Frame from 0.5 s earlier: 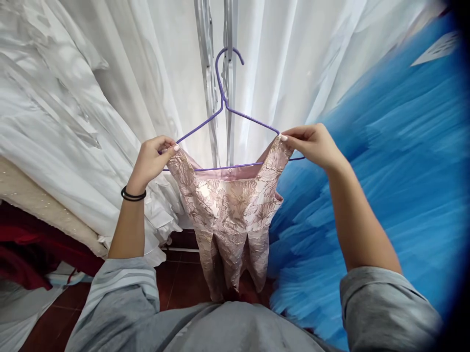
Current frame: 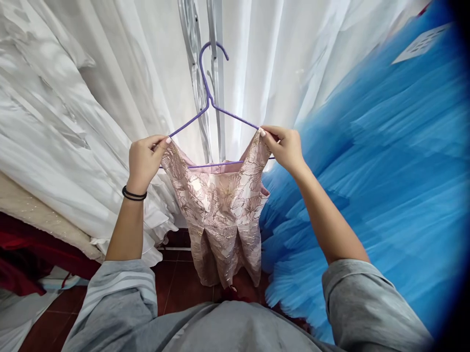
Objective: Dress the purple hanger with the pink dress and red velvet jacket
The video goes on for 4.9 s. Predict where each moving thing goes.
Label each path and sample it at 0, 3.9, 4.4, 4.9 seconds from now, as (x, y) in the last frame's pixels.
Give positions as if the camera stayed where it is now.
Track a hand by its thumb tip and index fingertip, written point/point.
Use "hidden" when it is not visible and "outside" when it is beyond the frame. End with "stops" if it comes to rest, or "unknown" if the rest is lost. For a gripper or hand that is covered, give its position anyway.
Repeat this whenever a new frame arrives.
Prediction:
pink brocade dress: (222, 213) (220, 217) (222, 217) (234, 217)
red velvet jacket: hidden (87, 213) (169, 186) (182, 186)
purple hanger: (211, 106) (191, 106) stops
left hand: (170, 139)/(169, 142) (27, 186)/(18, 185) (153, 144)/(150, 141) (168, 157)/(161, 148)
right hand: (260, 131)/(255, 130) (101, 127)/(86, 130) (156, 104)/(174, 103) (152, 101)/(172, 111)

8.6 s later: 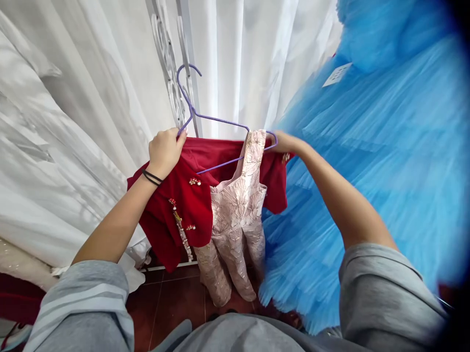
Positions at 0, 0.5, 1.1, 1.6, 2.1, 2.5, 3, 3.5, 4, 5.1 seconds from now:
pink brocade dress: (235, 217) (235, 220) (223, 251) (209, 246) (209, 246) (209, 246) (209, 246) (209, 246) (209, 246) (213, 259)
red velvet jacket: (195, 191) (199, 171) (210, 179) (209, 178) (204, 183) (199, 184) (200, 185) (205, 182) (205, 180) (202, 183)
left hand: (186, 132)/(182, 143) (244, 155)/(233, 150) (213, 129)/(222, 137) (207, 125)/(202, 142) (185, 162)/(186, 167) (164, 138)/(164, 145) (186, 177)/(192, 170) (195, 157)/(192, 156) (185, 185)/(187, 177) (173, 185)/(165, 179)

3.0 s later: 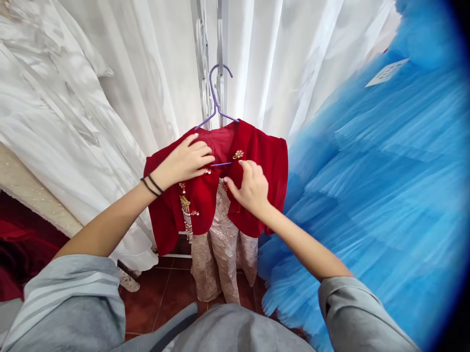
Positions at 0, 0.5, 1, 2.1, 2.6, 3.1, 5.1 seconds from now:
pink brocade dress: (222, 233) (222, 233) (222, 233) (223, 251) (225, 247) (225, 247) (227, 217)
left hand: (208, 169)/(214, 163) (218, 151)/(215, 150) (206, 177)/(208, 170) (194, 176)/(188, 170) (193, 177)/(188, 171) (194, 176)/(170, 164) (203, 232)/(200, 228)
right hand: (228, 174)/(238, 156) (226, 179)/(227, 171) (211, 209)/(210, 195) (245, 233)/(248, 240) unknown

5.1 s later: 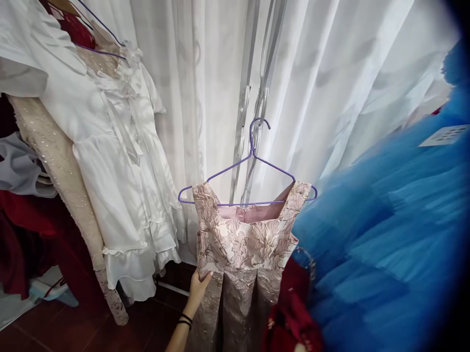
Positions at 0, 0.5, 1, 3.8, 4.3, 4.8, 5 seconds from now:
pink brocade dress: (242, 262) (242, 269) (238, 269) (206, 284) (226, 266) (260, 251) (267, 244)
left hand: (211, 273)/(209, 267) (211, 273)/(210, 269) (189, 193)/(185, 177) (156, 239)/(153, 237) (195, 196)/(192, 187) (189, 180)/(187, 178) (190, 180)/(189, 176)

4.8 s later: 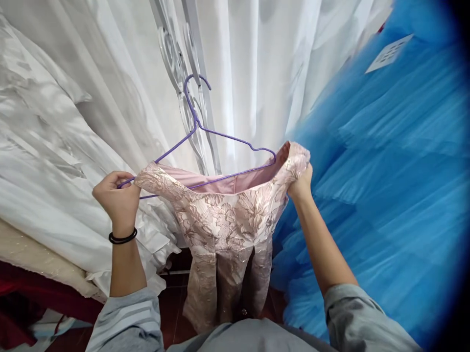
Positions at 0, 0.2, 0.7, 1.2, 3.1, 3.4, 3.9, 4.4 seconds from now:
pink brocade dress: (228, 233) (230, 226) (228, 230) (214, 235) stops
red velvet jacket: hidden hidden hidden hidden (240, 284) (233, 263) (189, 273) (143, 289)
left hand: (139, 178)/(136, 177) (140, 179)/(138, 174) (148, 176)/(154, 172) (153, 166)/(154, 168) unknown
right hand: (288, 154)/(281, 147) (266, 149)/(266, 145) (282, 166)/(278, 163) (254, 145)/(256, 146) (242, 268)/(251, 280) (264, 236)/(254, 234) (235, 230)/(233, 228) (205, 267)/(217, 271)

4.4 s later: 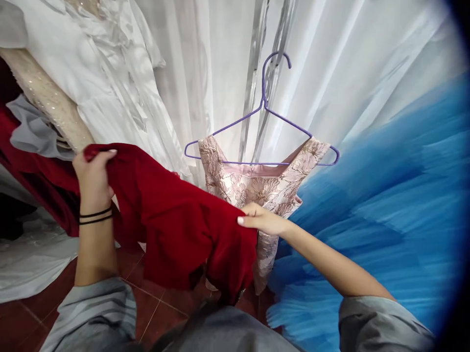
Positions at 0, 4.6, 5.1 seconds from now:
red velvet jacket: (184, 220) hidden (267, 168)
left hand: (117, 152)/(113, 159) (268, 153)/(272, 174) (247, 166)/(245, 164)

